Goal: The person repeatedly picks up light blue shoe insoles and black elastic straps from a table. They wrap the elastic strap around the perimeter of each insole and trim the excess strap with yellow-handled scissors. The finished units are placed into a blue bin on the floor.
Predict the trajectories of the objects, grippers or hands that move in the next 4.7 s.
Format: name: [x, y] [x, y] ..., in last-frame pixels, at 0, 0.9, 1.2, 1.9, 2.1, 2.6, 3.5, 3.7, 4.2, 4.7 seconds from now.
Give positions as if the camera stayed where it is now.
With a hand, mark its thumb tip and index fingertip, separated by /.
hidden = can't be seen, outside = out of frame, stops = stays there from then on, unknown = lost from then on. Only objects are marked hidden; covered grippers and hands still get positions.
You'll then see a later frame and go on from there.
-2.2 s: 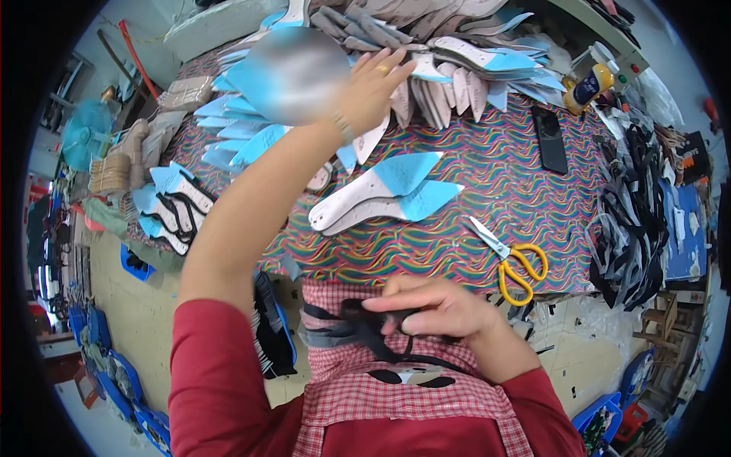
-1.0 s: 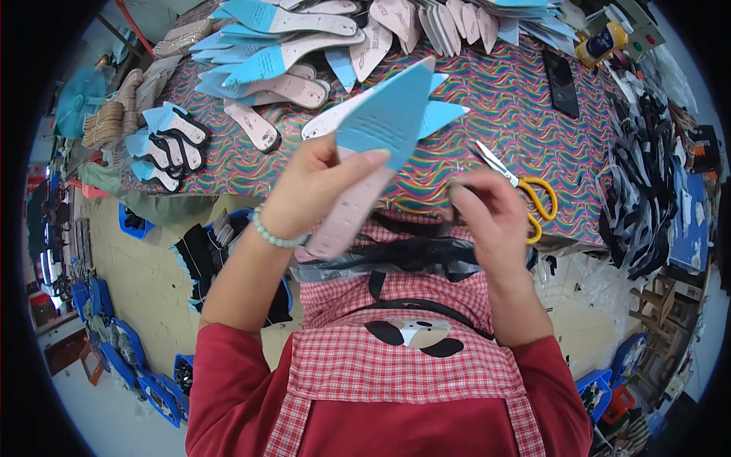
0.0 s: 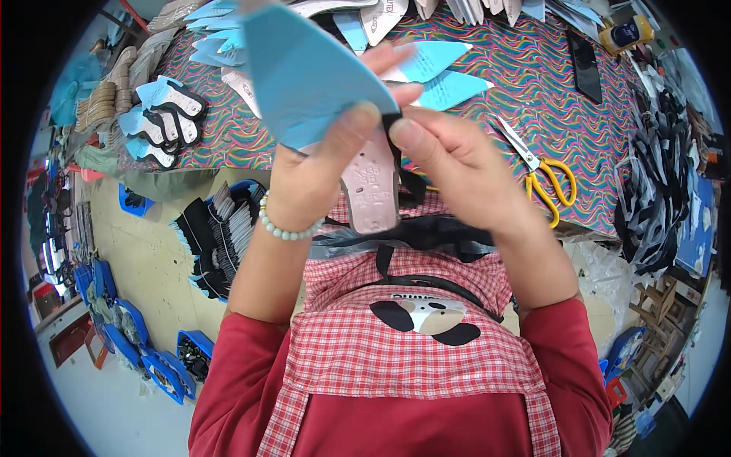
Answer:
blue and pink insole: [343, 131] [378, 92] [428, 90] [237, 138] [244, 142] [264, 144] [363, 189] [375, 181] [366, 179] [337, 162]
black elastic strap: [400, 154] [451, 115] [466, 104] [365, 169] [373, 169] [379, 158] [418, 106] [370, 86] [379, 154] [338, 120]
left hand: [364, 93]/[409, 76] [434, 127]/[419, 114] [426, 146]/[436, 127] [277, 105]/[323, 128] [292, 115]/[335, 138] [243, 109]/[280, 120] [373, 166]/[386, 159] [361, 154]/[378, 111] [347, 96]/[395, 120] [357, 139]/[380, 142]
right hand: [394, 132]/[372, 138] [418, 155]/[428, 148] [473, 112]/[462, 101] [384, 156]/[378, 103] [394, 135]/[382, 86] [362, 212]/[379, 170] [496, 137]/[500, 101] [405, 175]/[416, 158] [405, 201]/[424, 190] [431, 187]/[417, 190]

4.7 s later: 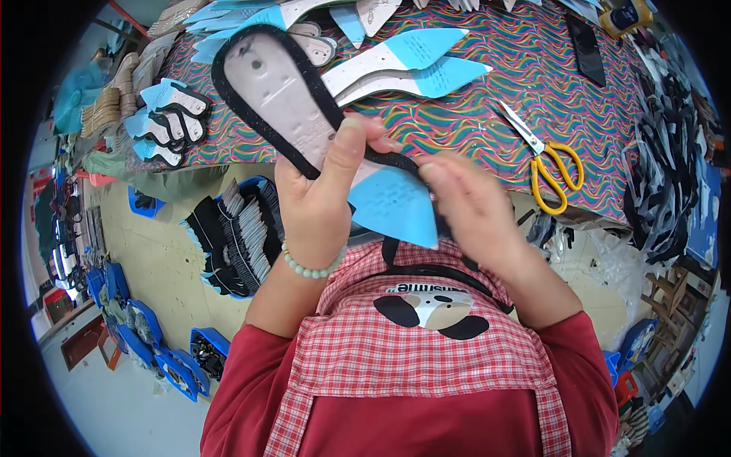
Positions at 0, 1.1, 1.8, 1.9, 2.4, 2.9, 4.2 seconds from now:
yellow-handled scissors: [541, 154] [541, 154] [457, 195] [452, 193] [543, 128] [561, 131] [561, 131]
blue and pink insole: [331, 149] [365, 147] [353, 126] [355, 126] [386, 113] [385, 122] hidden
black elastic strap: [331, 109] [396, 124] [348, 95] [348, 96] [398, 94] [412, 93] hidden
left hand: [348, 124]/[373, 127] [384, 160]/[396, 166] [343, 107]/[382, 104] [343, 111]/[383, 107] [399, 124]/[417, 122] [416, 146]/[420, 113] [309, 240]/[308, 236]
right hand: [429, 171]/[417, 175] [470, 202]/[457, 180] [438, 250]/[449, 151] [429, 237]/[438, 140] [540, 154]/[552, 115] [421, 156]/[428, 158] [541, 233]/[541, 223]

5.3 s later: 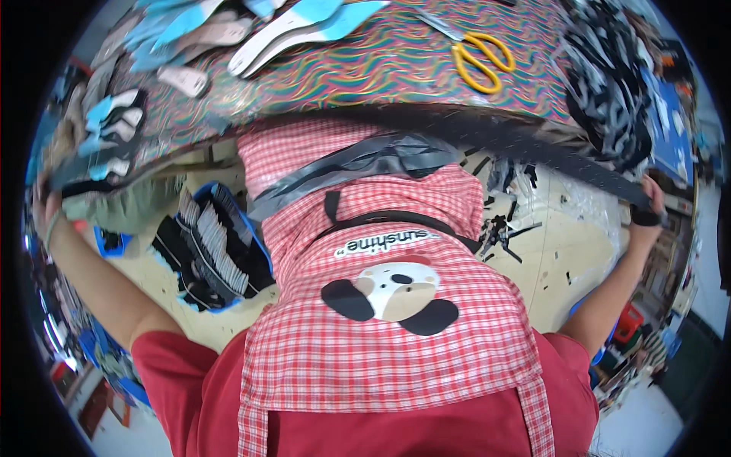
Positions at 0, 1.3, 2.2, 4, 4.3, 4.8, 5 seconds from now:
yellow-handled scissors: [468, 47] [468, 47] [468, 47] [491, 133] [483, 55] stops
long black elastic strap: [388, 115] [202, 98] [345, 37] [454, 104] [454, 65] [401, 111] [397, 112]

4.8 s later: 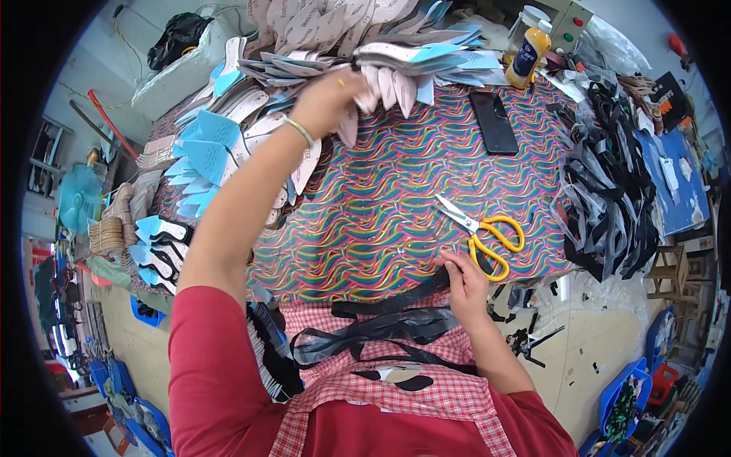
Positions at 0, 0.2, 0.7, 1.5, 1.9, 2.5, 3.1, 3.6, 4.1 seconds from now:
long black elastic strap: [405, 298] [402, 298] [431, 296] [349, 310] [346, 311] [316, 289] [323, 252] [322, 307] [310, 291]
blue and pink insole: hidden [299, 49] [327, 219] [310, 283] [304, 293] [283, 289] [298, 255] [286, 267] [231, 284]
blue and white insole: hidden hidden [314, 183] [321, 205] stops
left hand: [343, 97]/[363, 82] [260, 29]/[264, 27] [347, 250]/[318, 205] [314, 292]/[319, 277] [309, 286]/[313, 274] [271, 278]/[302, 245] [308, 266]/[324, 244] [299, 276]/[323, 266] [240, 262]/[272, 272]
right hand: [447, 265]/[444, 254] [448, 263]/[444, 252] [431, 259]/[417, 256] [334, 283]/[330, 278] [329, 285]/[331, 274] [319, 279]/[314, 282] [330, 293]/[343, 288] [311, 265]/[309, 239] [329, 286]/[320, 252]

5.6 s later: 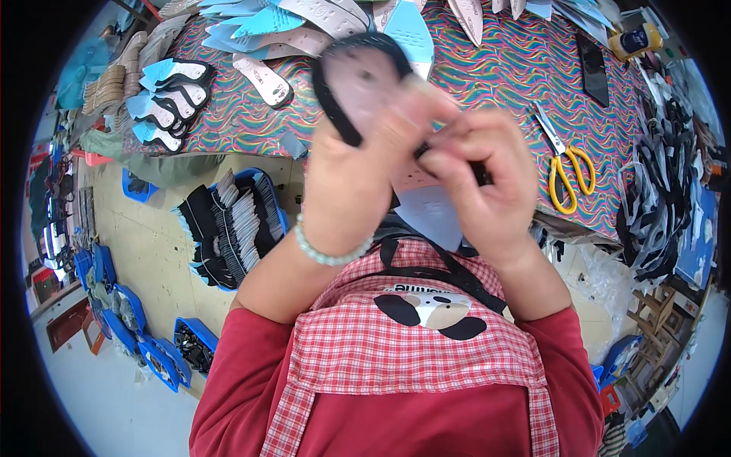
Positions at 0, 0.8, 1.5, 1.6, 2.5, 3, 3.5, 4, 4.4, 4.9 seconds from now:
yellow-handled scissors: [563, 157] [563, 157] [563, 157] [563, 157] [480, 221] [462, 201] [491, 186] [539, 147] stops
long black elastic strap: [394, 55] [392, 99] [424, 44] [415, 99] [375, 86] [373, 82] [348, 90] [418, 168] [406, 88] [406, 88]
blue and pink insole: [394, 143] [408, 144] [280, 144] [289, 194] [320, 105] [318, 103] [344, 80] [461, 120] [562, 144] [472, 249]
left hand: [403, 93]/[431, 103] [402, 109]/[412, 119] [364, 143]/[372, 130] [358, 162]/[365, 152] [359, 88]/[388, 87] [355, 88]/[389, 85] [351, 96]/[373, 96] [386, 111]/[413, 99] [456, 126]/[457, 102] [447, 171]/[499, 159]
right hand: [428, 154]/[443, 145] [437, 169]/[425, 166] [409, 186]/[409, 152] [441, 183]/[433, 150] [476, 223]/[471, 185] [439, 239]/[457, 157] [479, 200]/[502, 151] [437, 181]/[446, 186] [485, 129]/[475, 87] [444, 191]/[411, 218]

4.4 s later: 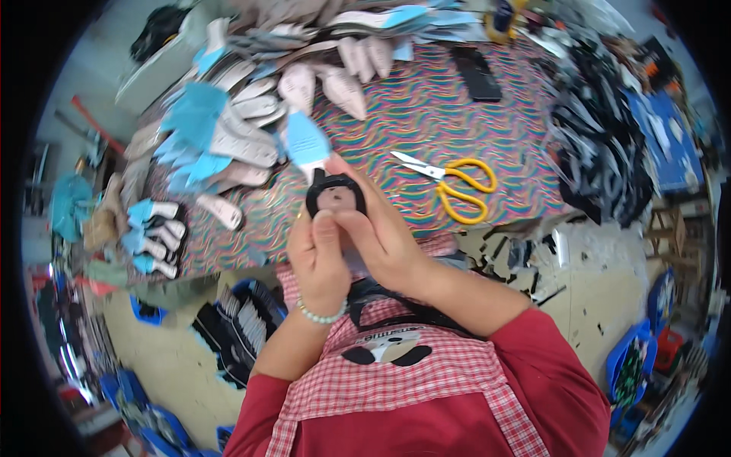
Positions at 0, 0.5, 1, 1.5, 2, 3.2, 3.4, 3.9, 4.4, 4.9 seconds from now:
long black elastic strap: [319, 176] [319, 176] [319, 176] [321, 261] [361, 229] [337, 241] [328, 239] [301, 244] [283, 229] [305, 175]
blue and pink insole: [337, 211] [282, 295] [151, 217] stops
blue and pink insole: hidden hidden hidden hidden [288, 184] [276, 234] [283, 238] [278, 229] [234, 252] [279, 190]
blue and white insole: [311, 154] [311, 154] [311, 154] [297, 177] [213, 208] stops
left hand: [327, 215]/[332, 192] [297, 257]/[345, 228] [171, 235]/[171, 223] [332, 202]/[299, 178] [291, 199]/[293, 177] [281, 221]/[290, 196] [288, 227]/[288, 200] [276, 216]/[285, 188] [202, 236]/[233, 189] [280, 194]/[292, 177]
right hand: [338, 209]/[330, 179] [342, 260]/[333, 286] [344, 180]/[345, 173] [370, 209]/[360, 209] [337, 175]/[333, 169] [320, 220]/[318, 211] [310, 219]/[311, 210] [299, 222]/[299, 224] [321, 236]/[311, 234] [312, 235]/[319, 229]

